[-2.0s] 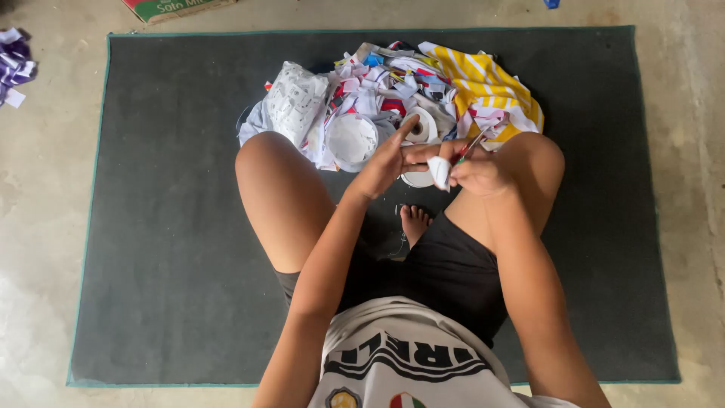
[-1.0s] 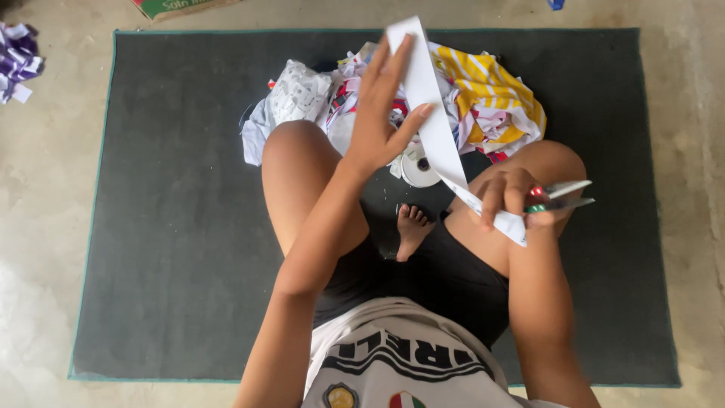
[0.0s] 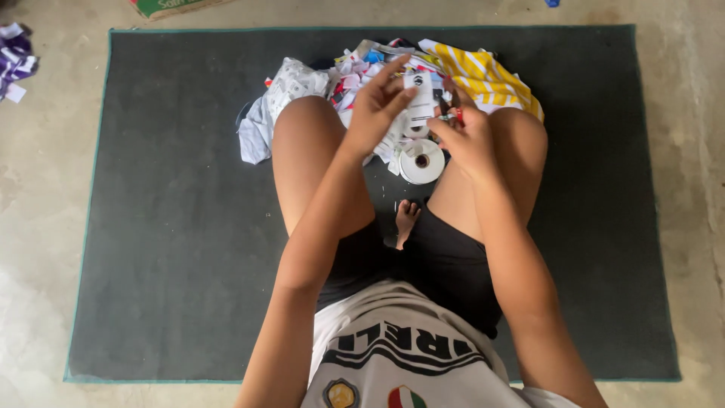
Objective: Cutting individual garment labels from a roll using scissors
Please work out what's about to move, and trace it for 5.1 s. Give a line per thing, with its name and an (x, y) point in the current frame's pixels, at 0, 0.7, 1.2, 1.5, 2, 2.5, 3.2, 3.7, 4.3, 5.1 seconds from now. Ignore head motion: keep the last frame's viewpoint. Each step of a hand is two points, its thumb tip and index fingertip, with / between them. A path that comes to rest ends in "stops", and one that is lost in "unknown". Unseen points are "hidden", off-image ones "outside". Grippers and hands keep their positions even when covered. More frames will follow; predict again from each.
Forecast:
red and green thread snips: (447, 113) (445, 117) (451, 120) (452, 122) (444, 135) (445, 135) (442, 135) (442, 135) (441, 136) (467, 114)
white printed label ribbon: (419, 100) (409, 122) (400, 97) (406, 128) (421, 146) (420, 149) (420, 149) (421, 149) (421, 148) (437, 120)
left hand: (416, 94)/(413, 59) (422, 137)/(415, 82) (406, 113)/(413, 93) (415, 127)/(417, 89) (425, 147)/(435, 117) (424, 148)/(435, 118) (425, 149)/(436, 118) (425, 149)/(436, 117) (425, 150)/(437, 120) (421, 152)/(429, 105)
right hand: (430, 123)/(441, 97) (433, 119)/(445, 126) (439, 120)/(456, 130) (442, 121)/(460, 131) (448, 134)/(456, 142) (447, 137)/(453, 143) (447, 137)/(452, 142) (447, 137)/(449, 141) (445, 138)/(449, 140) (444, 118)/(447, 124)

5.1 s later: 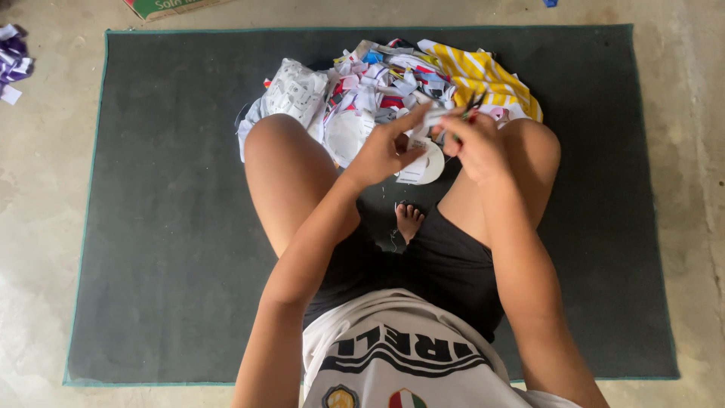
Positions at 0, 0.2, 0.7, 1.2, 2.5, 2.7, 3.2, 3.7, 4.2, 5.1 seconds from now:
red and green thread snips: (467, 112) (559, 109) (561, 119) (481, 115) (450, 128) (447, 130) (445, 133) stops
white printed label ribbon: (436, 118) (495, 102) (524, 111) (445, 114) (417, 133) (421, 138) stops
cut white garment label: (413, 165) (392, 153) hidden hidden hidden hidden hidden hidden hidden hidden
left hand: (420, 151)/(428, 103) (395, 135)/(385, 85) (363, 121)/(358, 92) (433, 122)/(430, 98) (416, 139)/(423, 100) (423, 145)/(435, 110) (423, 147)/(436, 108) stops
right hand: (443, 117)/(446, 122) (534, 102)/(544, 101) (547, 103)/(548, 109) (459, 115)/(465, 113) (443, 127)/(459, 135) (447, 128)/(457, 138) (444, 133)/(455, 140) (445, 133)/(453, 140) (446, 134)/(452, 138) (445, 134)/(449, 136)

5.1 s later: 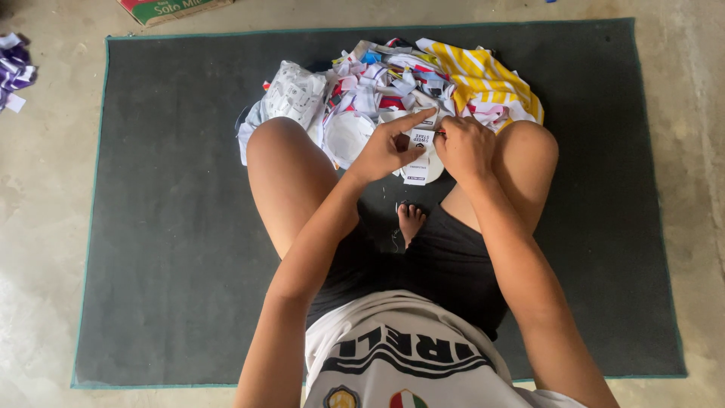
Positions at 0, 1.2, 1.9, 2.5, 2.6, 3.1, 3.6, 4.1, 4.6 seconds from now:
red and green thread snips: (437, 133) (485, 104) (483, 104) (471, 108) (455, 121) (432, 138) (448, 121) (464, 107) (446, 126)
white printed label ribbon: (420, 141) (447, 112) (445, 114) (438, 116) (427, 127) (388, 122) (420, 150) stops
cut white garment label: hidden (399, 151) (367, 118) hidden hidden hidden hidden hidden hidden
left hand: (423, 151)/(433, 111) (401, 141)/(398, 97) (370, 127)/(367, 105) (426, 140)/(416, 102) (426, 143)/(416, 99) (382, 114)/(374, 77) (425, 147)/(423, 96) (423, 146)/(426, 108) (422, 150)/(425, 106)
right hand: (443, 133)/(447, 134) (454, 110)/(458, 111) (450, 109)/(454, 108) (440, 116)/(448, 115) (430, 131)/(440, 132) (412, 146)/(427, 149) (429, 129)/(432, 133) (441, 114)/(445, 121) (449, 127)/(458, 132)

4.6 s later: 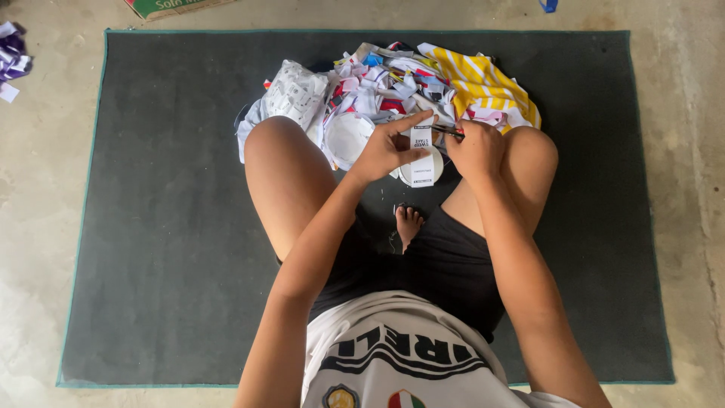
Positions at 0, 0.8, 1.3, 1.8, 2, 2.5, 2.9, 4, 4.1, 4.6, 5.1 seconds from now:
red and green thread snips: (449, 130) (442, 139) (442, 141) (442, 140) (440, 140) (438, 140) (463, 119) (476, 116) (473, 117) (449, 132) (442, 136)
white printed label ribbon: (421, 150) (421, 148) (421, 149) (422, 149) (422, 149) (423, 147) (420, 118) (440, 125) (438, 128) (421, 130) (404, 117)
cut white garment label: hidden hidden hidden hidden hidden hidden (417, 159) (353, 125) hidden hidden hidden
left hand: (426, 153)/(430, 110) (426, 155)/(430, 111) (425, 156)/(429, 111) (425, 155)/(430, 111) (427, 155)/(431, 110) (427, 158)/(433, 113) (422, 152)/(424, 105) (363, 131)/(352, 104) (367, 131)/(354, 103) (411, 118)/(405, 92) (409, 132)/(396, 83)
right hand: (451, 131)/(460, 137) (445, 139)/(453, 143) (445, 139)/(453, 142) (446, 139)/(453, 141) (447, 140)/(453, 142) (444, 141)/(448, 142) (444, 122)/(458, 133) (447, 122)/(449, 123) (446, 124)/(448, 124) (426, 139)/(430, 140) (421, 142)/(431, 140)

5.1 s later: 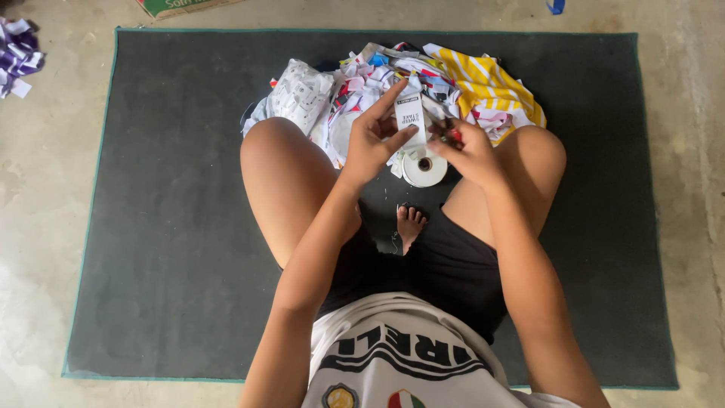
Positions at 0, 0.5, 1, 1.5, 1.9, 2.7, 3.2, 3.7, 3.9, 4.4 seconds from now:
red and green thread snips: (447, 136) (463, 142) (455, 143) (453, 144) (450, 144) (449, 143) (448, 144) (446, 144) (446, 143) (437, 142)
white printed label ribbon: (410, 117) (433, 156) (428, 157) (429, 156) (428, 156) (428, 156) (429, 157) (428, 156) (428, 156) (433, 128)
left hand: (415, 131)/(403, 82) (436, 160)/(444, 113) (436, 155)/(444, 119) (436, 156)/(444, 119) (433, 156)/(441, 121) stops
right hand: (427, 142)/(437, 140) (464, 140)/(475, 149) (455, 144)/(465, 151) (454, 145)/(462, 150) (454, 145)/(461, 151) (453, 145)/(459, 150) stops

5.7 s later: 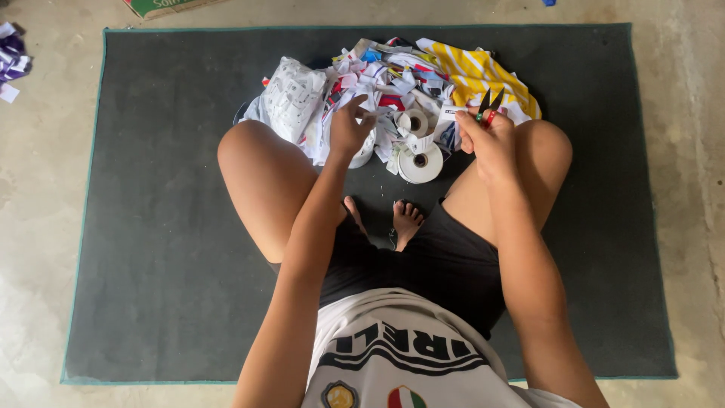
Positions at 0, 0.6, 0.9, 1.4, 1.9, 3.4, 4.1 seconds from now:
red and green thread snips: (487, 110) (480, 110) (457, 123) (442, 137) (451, 127) (442, 138) (440, 137)
white printed label ribbon: (450, 116) (445, 119) (428, 127) (405, 118) (412, 137) (420, 152) (420, 152)
left hand: (373, 120)/(367, 98) (380, 120)/(372, 98) (416, 129)/(418, 96) (406, 129)/(400, 87) (416, 147)/(417, 94) (421, 164)/(433, 115) (421, 164)/(433, 114)
right hand: (458, 113)/(459, 114) (453, 114)/(455, 113) (437, 127)/(440, 126) (417, 146)/(426, 149) (443, 128)/(454, 132) (444, 140)/(451, 142) (444, 138)/(450, 140)

